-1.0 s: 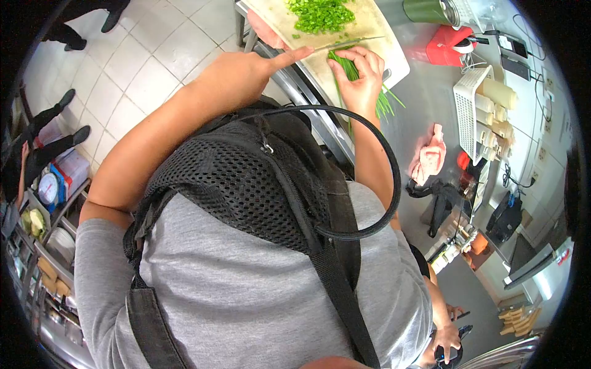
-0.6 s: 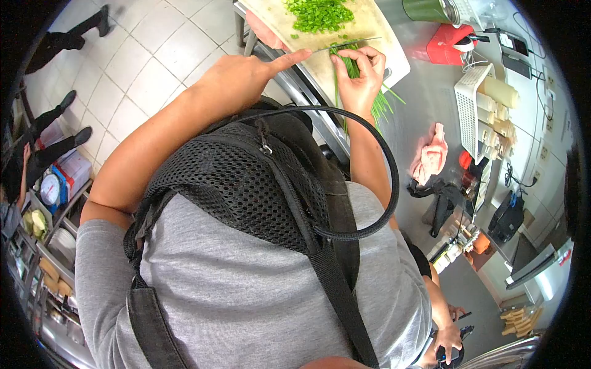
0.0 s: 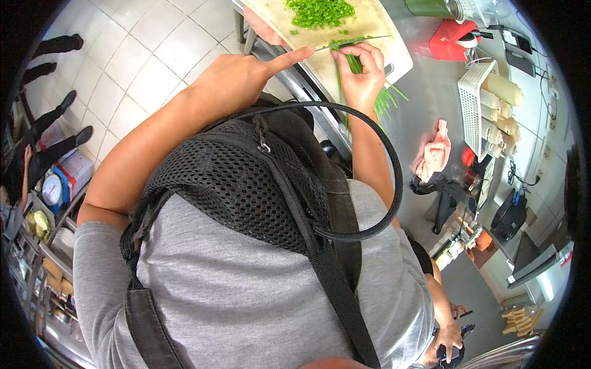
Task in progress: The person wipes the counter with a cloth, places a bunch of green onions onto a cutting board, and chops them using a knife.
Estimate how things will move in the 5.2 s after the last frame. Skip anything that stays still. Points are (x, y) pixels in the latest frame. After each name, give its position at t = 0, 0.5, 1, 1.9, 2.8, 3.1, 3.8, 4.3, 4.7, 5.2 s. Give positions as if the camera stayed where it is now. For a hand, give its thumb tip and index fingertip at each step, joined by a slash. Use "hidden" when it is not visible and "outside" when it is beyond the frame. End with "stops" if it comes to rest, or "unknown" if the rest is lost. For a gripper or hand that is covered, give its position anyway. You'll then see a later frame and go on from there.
kitchen knife: (337, 44) (341, 44) (329, 42) (335, 46) (341, 41) (334, 47) (333, 20) (344, 47) stops
left hand: (255, 79)/(309, 49) (265, 73)/(321, 48) (250, 74)/(305, 47) (251, 81)/(307, 51) (257, 70)/(313, 46) (245, 81)/(302, 54) (258, 50)/(310, 27) (264, 72)/(318, 50) (263, 75)/(315, 54) (260, 81)/(316, 55)

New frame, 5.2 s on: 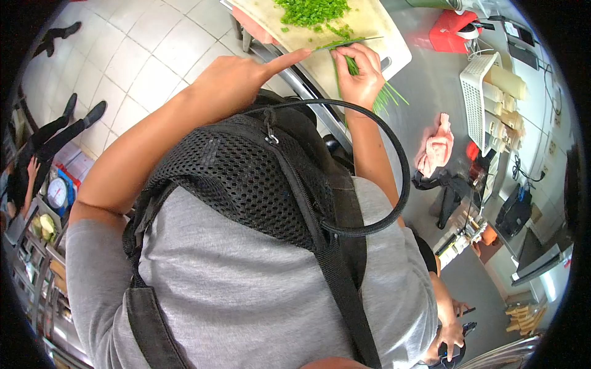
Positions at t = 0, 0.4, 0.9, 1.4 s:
kitchen knife: (332, 45) (323, 29) (330, 48) (326, 49)
left hand: (251, 81)/(306, 52) (245, 63)/(296, 36) (250, 78)/(300, 54) (240, 84)/(297, 53)

